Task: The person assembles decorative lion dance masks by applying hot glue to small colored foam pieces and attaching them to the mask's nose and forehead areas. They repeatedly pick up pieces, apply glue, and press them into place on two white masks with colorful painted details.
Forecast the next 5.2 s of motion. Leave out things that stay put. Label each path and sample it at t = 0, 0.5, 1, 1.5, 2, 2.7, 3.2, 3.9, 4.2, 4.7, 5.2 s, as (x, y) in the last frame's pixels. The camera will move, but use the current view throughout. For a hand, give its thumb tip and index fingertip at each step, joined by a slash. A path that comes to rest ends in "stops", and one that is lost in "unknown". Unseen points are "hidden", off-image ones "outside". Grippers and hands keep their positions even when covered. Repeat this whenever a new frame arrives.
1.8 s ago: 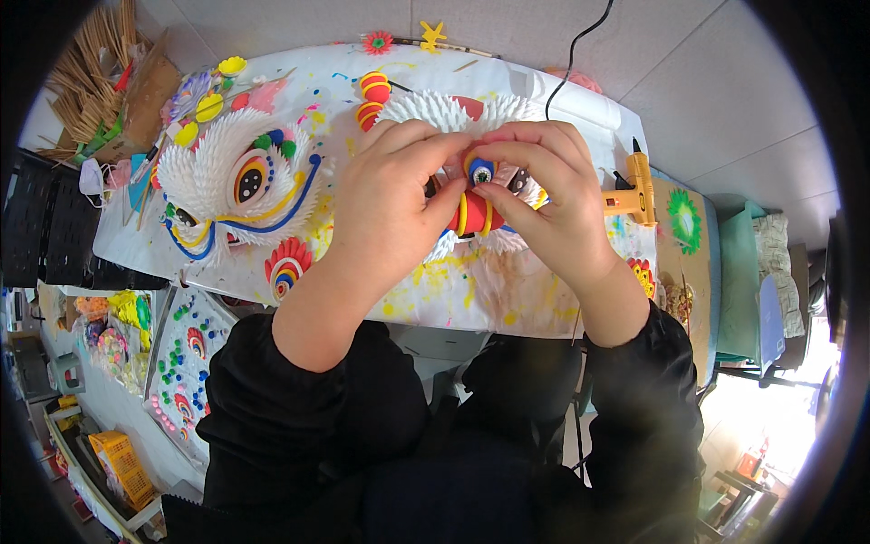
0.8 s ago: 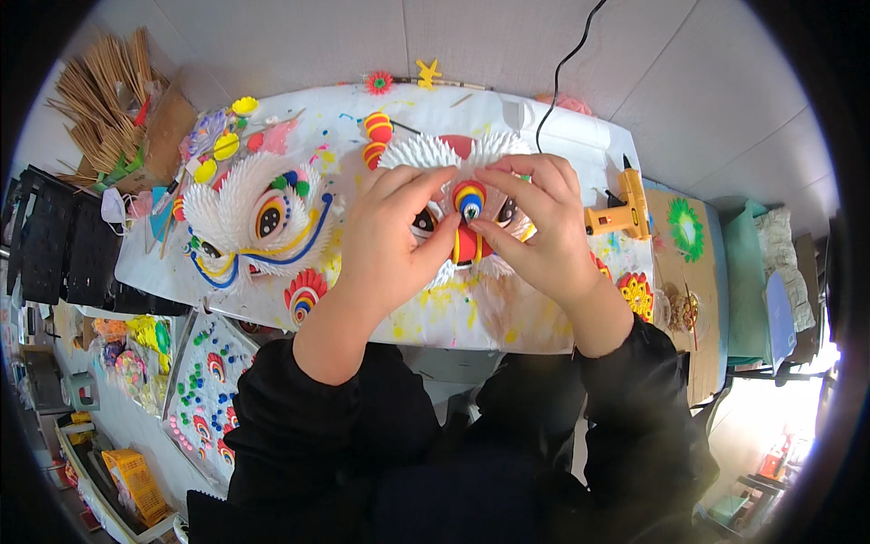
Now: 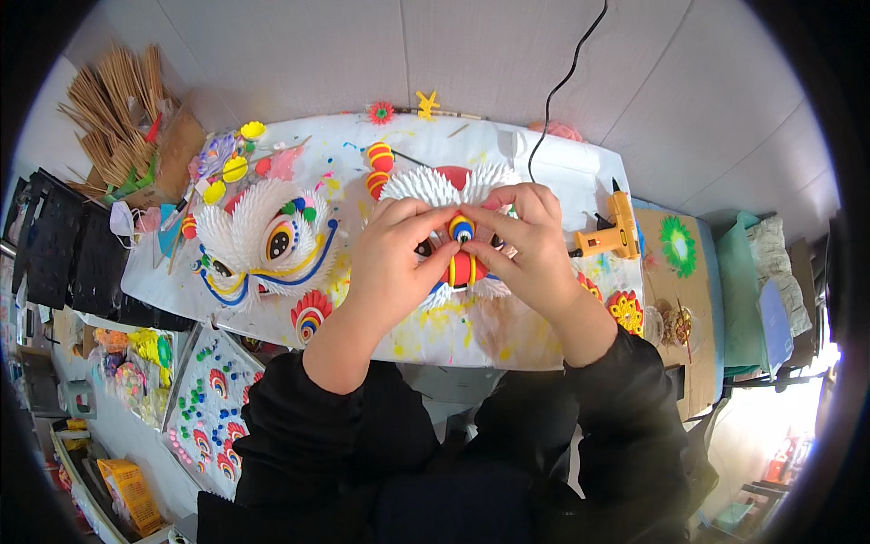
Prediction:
yellow hot glue gun: (621, 230) (621, 230) (621, 230) (621, 230) (621, 230) (621, 230) (611, 227) (672, 249) (688, 249) (708, 257) (716, 264)
translucent glue stick: hidden hidden hidden hidden hidden hidden (546, 413) (724, 366) (723, 366) (719, 375) (713, 372)
left hand: (452, 249)/(452, 214) (382, 244)/(366, 213) (463, 453)/(449, 423) (415, 504)/(441, 460) (376, 452)/(404, 439) (418, 438)/(436, 413) (586, 253)/(580, 224) (635, 278)/(624, 259) (649, 293)/(640, 263) (669, 307)/(663, 273) (671, 316)/(667, 279)
right hand: (473, 247)/(468, 212) (596, 258)/(607, 265) (461, 479)/(435, 465) (488, 334)/(496, 311) (467, 276)/(475, 260) (460, 305)/(466, 289) (533, 435)/(524, 411) (715, 351)/(727, 335) (709, 341)/(730, 333) stops

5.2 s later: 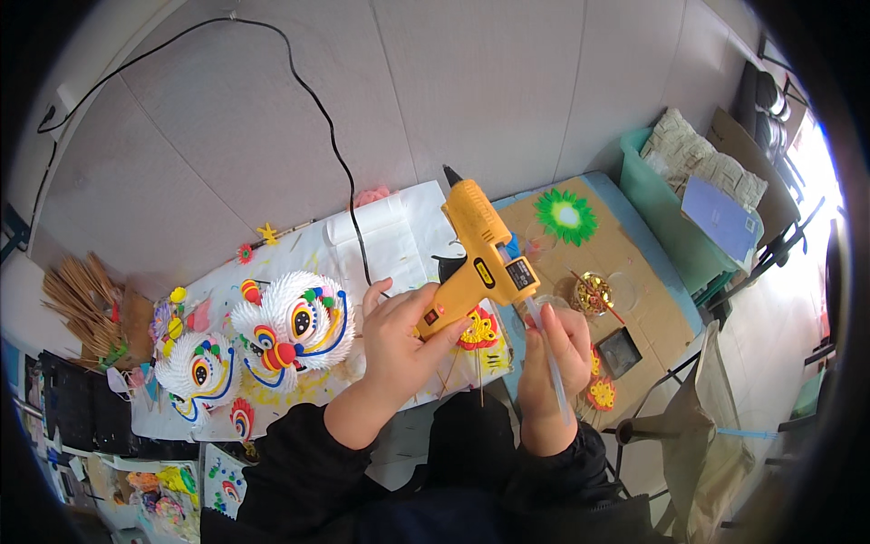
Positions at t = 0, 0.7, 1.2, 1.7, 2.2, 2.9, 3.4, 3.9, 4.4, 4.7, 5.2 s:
yellow hot glue gun: (483, 245) (451, 250) (451, 251) (443, 254) stops
translucent glue stick: (548, 354) hidden hidden hidden hidden hidden (355, 326) hidden hidden hidden hidden
left hand: (464, 322)/(437, 291) (441, 282)/(423, 276) (431, 288)/(418, 279) (439, 298)/(425, 278) (281, 404)/(274, 392) (272, 330)/(268, 320) (264, 329)/(262, 317) (272, 338)/(264, 321) (260, 338)/(257, 323) (266, 340)/(262, 325) (267, 342)/(263, 324)
right hand: (521, 327)/(535, 305) (561, 523)/(556, 527) outside outside/(470, 534) (340, 396)/(328, 374) (288, 342)/(277, 317) (290, 338)/(281, 311) (312, 350)/(303, 326) (288, 331)/(272, 316) (289, 331)/(273, 314) (293, 339)/(272, 318)

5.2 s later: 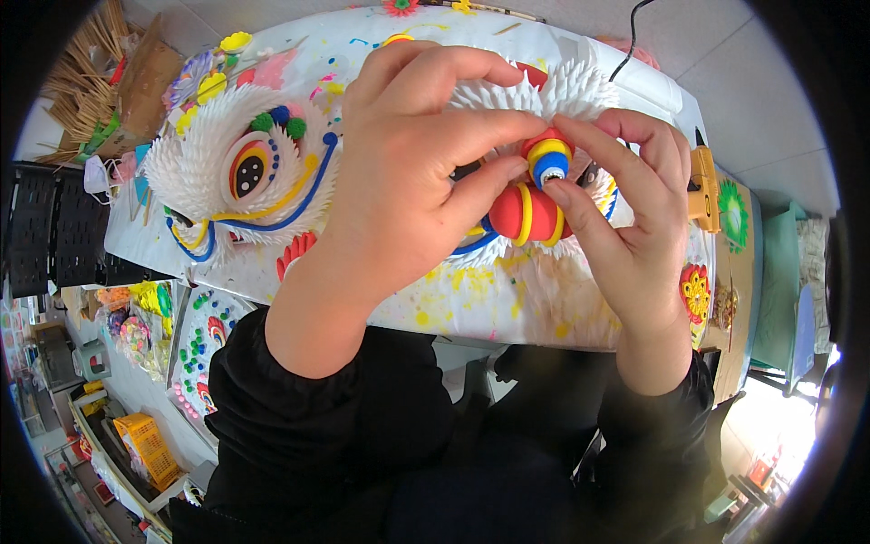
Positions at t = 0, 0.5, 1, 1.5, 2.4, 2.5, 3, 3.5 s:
left hand: (494, 163)/(527, 126) (499, 155)/(536, 125) (513, 157)/(536, 131) (359, 295)/(322, 229) (297, 358)/(298, 356) (282, 361)/(282, 360) (262, 320)/(259, 312) (237, 316)/(235, 309)
right hand: (557, 189)/(558, 127) (555, 182)/(561, 131) (551, 183)/(566, 126) (617, 302)/(615, 306) (367, 479)/(387, 437) (355, 468)/(386, 435) (349, 456)/(381, 439) (353, 458)/(378, 441)

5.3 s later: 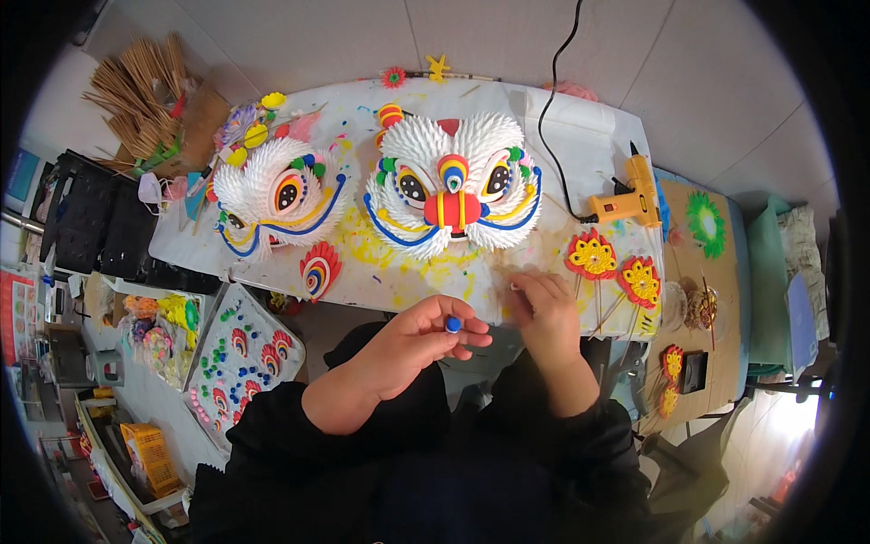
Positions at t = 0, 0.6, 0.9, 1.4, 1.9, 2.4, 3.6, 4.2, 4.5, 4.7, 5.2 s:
yellow hot glue gun: (639, 194) (639, 194) (639, 194) (648, 185) (717, 185) (628, 353) (614, 348) (611, 330) (665, 287) (662, 289) (654, 283)
translucent glue stick: hidden hidden hidden hidden (744, 271) (743, 397) (740, 394) (735, 392) (745, 367) (742, 367) (736, 362)
small blue, white and pink foam bead: (453, 324) (442, 340) (437, 350) (418, 350) (413, 306) (452, 277) (458, 294) (408, 255) (410, 191) (433, 189) hidden
left hand: (456, 336)/(471, 318) (441, 352)/(461, 332) (428, 363)/(438, 340) (409, 364)/(415, 338) (406, 324)/(408, 294) (439, 304)/(438, 258) (447, 321)/(448, 275) (401, 273)/(394, 234) (407, 207)/(401, 186) (427, 200)/(430, 180) (427, 199)/(432, 185)
right hand: (517, 296)/(516, 277) (640, 258)/(634, 251) (641, 201)/(634, 222) (642, 184)/(639, 198) (679, 206)/(690, 187) (588, 359)/(603, 331) (592, 366)/(603, 339) (593, 340)/(601, 316) (631, 319)/(638, 270) (631, 318)/(639, 270) (629, 316)/(630, 277)

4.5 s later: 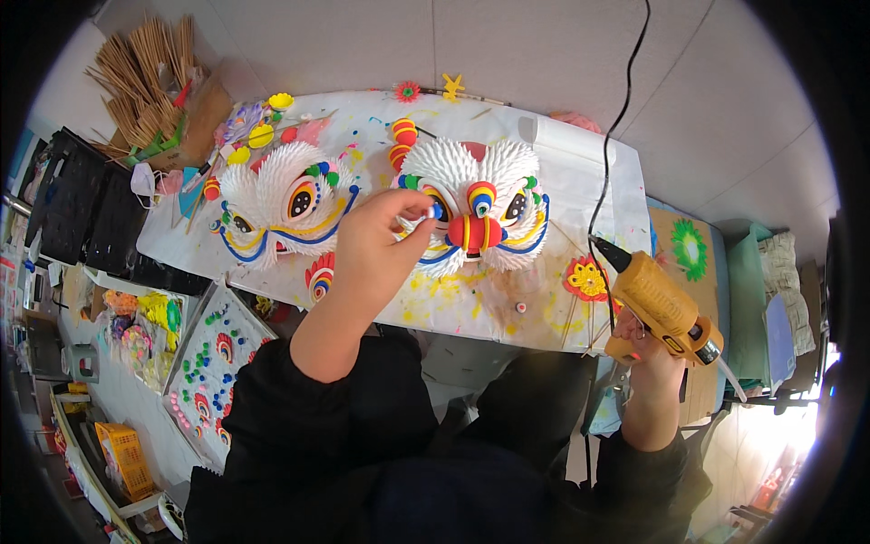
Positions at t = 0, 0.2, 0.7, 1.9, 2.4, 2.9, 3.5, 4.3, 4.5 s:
yellow hot glue gun: (662, 310) (658, 312) (654, 307) (652, 304) (649, 302) (652, 303) (650, 312) (651, 366) (622, 377)
translucent glue stick: (729, 377) (726, 378) (722, 374) (722, 373) (718, 370) (719, 371) (719, 380) (715, 407) (702, 411)
small blue, white and pink foam bead: (435, 211) (457, 210) hidden (458, 213) stops
left hand: (429, 226)/(426, 204) (448, 220)/(454, 202) (448, 219)/(455, 207) (447, 219)/(456, 205) (455, 218)/(457, 205) (453, 214)/(457, 205) (470, 290)/(472, 278) (512, 326)/(522, 300) (497, 333)/(508, 300)
right hand: (630, 338)/(636, 294) (629, 336)/(636, 294) (628, 334)/(629, 300) (625, 333)/(627, 305) (626, 326)/(626, 309) (625, 334)/(625, 303) (628, 336)/(633, 298) (617, 381)/(630, 353) (595, 393)/(605, 370)

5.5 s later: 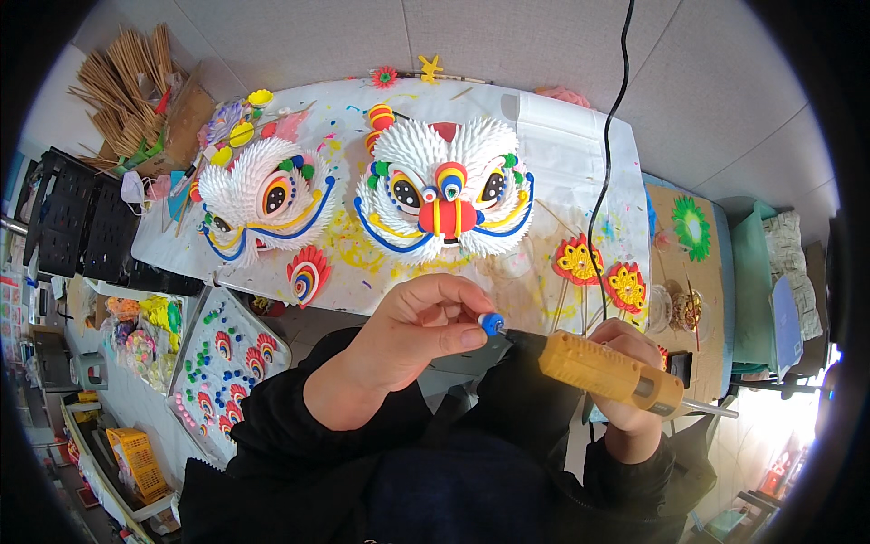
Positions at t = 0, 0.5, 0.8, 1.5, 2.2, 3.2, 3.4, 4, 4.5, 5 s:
yellow hot glue gun: (608, 373) (604, 368) (666, 251) (612, 181) stops
translucent glue stick: (707, 408) (705, 412) (743, 312) (637, 223) (637, 223) hidden hidden hidden hidden hidden
small blue, white and pink foam bead: (491, 324) (488, 315) (430, 267) (472, 299) (505, 336) (476, 194) (473, 194) hidden hidden (476, 197)
left hand: (471, 343)/(478, 306) (470, 333)/(475, 299) (422, 293)/(423, 258) (456, 317)/(465, 280) (482, 347)/(504, 328) (438, 181)/(469, 162) (442, 183)/(465, 166) (445, 183)/(461, 168) (441, 180)/(462, 162) (438, 180)/(460, 158)
right hand: (581, 384)/(593, 362) (581, 376)/(596, 359) (648, 271)/(649, 242) (615, 208)/(609, 212) (487, 350)/(512, 332) (484, 209)/(483, 189) (488, 209)/(481, 191) (487, 211)/(473, 196) (490, 204)/(480, 189) (485, 206)/(482, 190)

